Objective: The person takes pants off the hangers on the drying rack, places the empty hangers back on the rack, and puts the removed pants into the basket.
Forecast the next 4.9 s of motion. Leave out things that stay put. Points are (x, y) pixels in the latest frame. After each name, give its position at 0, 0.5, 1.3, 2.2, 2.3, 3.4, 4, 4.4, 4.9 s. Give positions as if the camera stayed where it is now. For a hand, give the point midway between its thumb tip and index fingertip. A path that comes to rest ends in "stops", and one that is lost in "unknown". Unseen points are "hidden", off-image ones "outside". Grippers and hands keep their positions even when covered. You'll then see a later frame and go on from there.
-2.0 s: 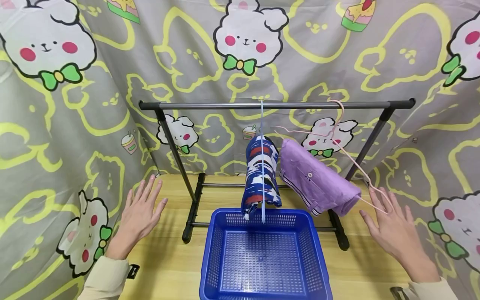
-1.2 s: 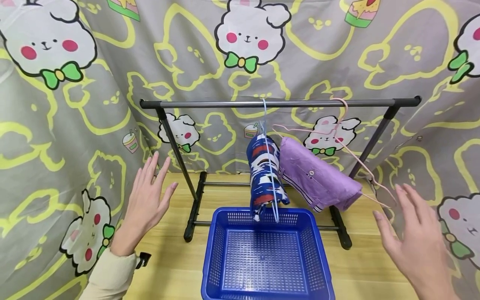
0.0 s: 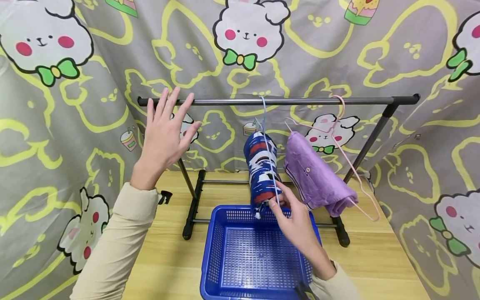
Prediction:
blue, white and red patterned pants: (263, 171) (250, 175) (258, 179) (272, 180) (274, 181) (284, 223) (276, 234) (264, 238) (262, 247)
light blue hanger: (270, 154) (265, 151) (269, 147) (288, 138) (291, 137) (294, 182) (283, 190) (264, 196) (248, 210)
left hand: (194, 107) (200, 102) (199, 101) (198, 102) (197, 102) (197, 133) (217, 191) (241, 207) (238, 228)
right hand: (274, 192) (276, 190) (289, 186) (320, 184) (326, 186) (356, 234) (346, 241) (333, 240) (323, 243)

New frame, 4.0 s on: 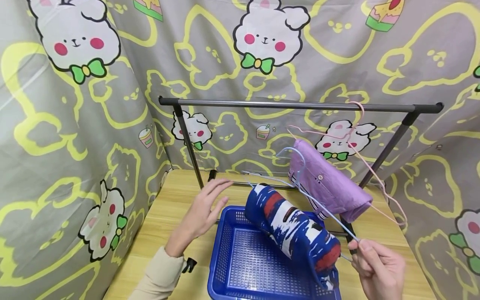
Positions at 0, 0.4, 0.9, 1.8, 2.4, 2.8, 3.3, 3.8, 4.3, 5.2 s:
blue, white and red patterned pants: (293, 232) (282, 236) (278, 246) (276, 246) (273, 242) (273, 237) (272, 238) (271, 239) (263, 235) (266, 241)
light blue hanger: (299, 192) (280, 197) (264, 210) (259, 213) (261, 209) (258, 205) (255, 206) (266, 202) (300, 196) (305, 152)
left hand: (230, 191) (254, 207) (249, 228) (250, 230) (247, 227) (251, 225) (251, 228) (247, 232) (237, 229) (240, 234)
right hand: (359, 248) (346, 246) (336, 248) (323, 243) (315, 232) (305, 231) (299, 230) (308, 229) (337, 225) (333, 177)

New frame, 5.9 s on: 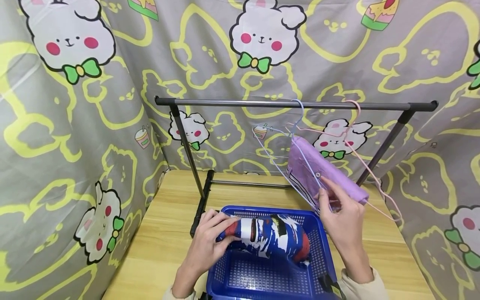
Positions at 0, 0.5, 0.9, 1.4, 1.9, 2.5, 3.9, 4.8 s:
blue, white and red patterned pants: (268, 238) (268, 239) (271, 244) (273, 250) (272, 249) (270, 249) (271, 233) (269, 241)
left hand: (240, 231) (242, 232) (247, 236) (254, 241) (257, 243) (259, 248) (259, 233) (260, 250)
right hand: (325, 186) (326, 198) (299, 232) (286, 254) (287, 253) (287, 251) (288, 238) (288, 251)

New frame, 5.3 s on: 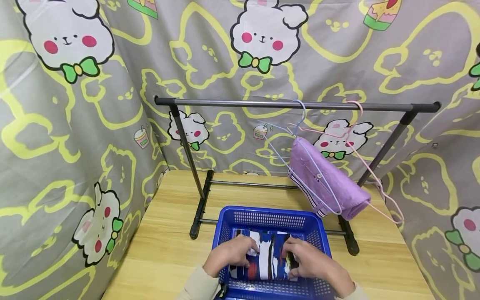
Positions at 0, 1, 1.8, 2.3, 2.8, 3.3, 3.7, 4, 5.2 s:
blue, white and red patterned pants: (267, 256) (270, 268) stops
left hand: (254, 262) (258, 259) (245, 219) (242, 189) (243, 164) (239, 136) (236, 113) (237, 109) (236, 100)
right hand: (287, 271) (289, 266) (321, 241) (346, 219) (375, 204) (390, 197) (384, 194) (381, 193) (367, 199)

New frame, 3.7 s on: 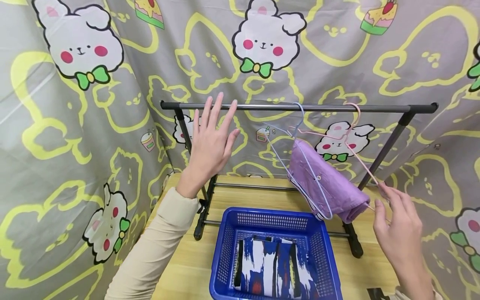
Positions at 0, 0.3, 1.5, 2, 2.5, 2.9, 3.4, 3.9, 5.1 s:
purple pants: (326, 181) (326, 181) (326, 185) (328, 191) (341, 183) (348, 192) (341, 209) (329, 218) (305, 224)
pink hanger: (346, 157) (346, 156) (342, 160) (348, 162) (367, 156) (375, 167) (364, 180) (343, 187) (307, 199)
left hand: (237, 116) (238, 111) (237, 103) stops
right hand: (383, 193) (381, 192) (366, 198) (376, 199) (398, 200) (411, 216) (407, 230) (389, 234) (358, 242)

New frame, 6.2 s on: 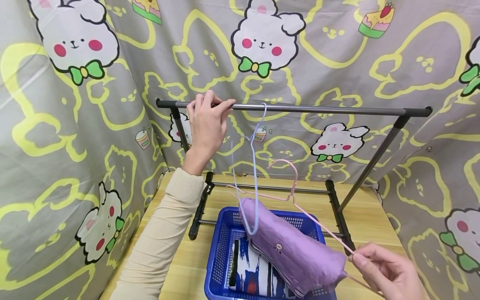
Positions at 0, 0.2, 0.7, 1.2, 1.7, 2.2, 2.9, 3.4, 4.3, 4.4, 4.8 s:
purple pants: (292, 249) (291, 249) (288, 247) (286, 244) (284, 250) (283, 253) (283, 261) (281, 259) (291, 253) stops
pink hanger: (292, 215) (292, 215) (289, 214) (288, 212) (286, 217) (284, 220) (278, 226) (275, 222) (274, 217) (274, 217) (271, 219)
left hand: (234, 102) (232, 105) (231, 127) (247, 174) (252, 211) (262, 226) (259, 241) (259, 235) (268, 231) stops
right hand: (359, 262) (357, 262) (353, 261) (350, 258) (349, 260) (350, 263) (344, 261) (337, 258) (330, 256) (329, 255) (323, 253)

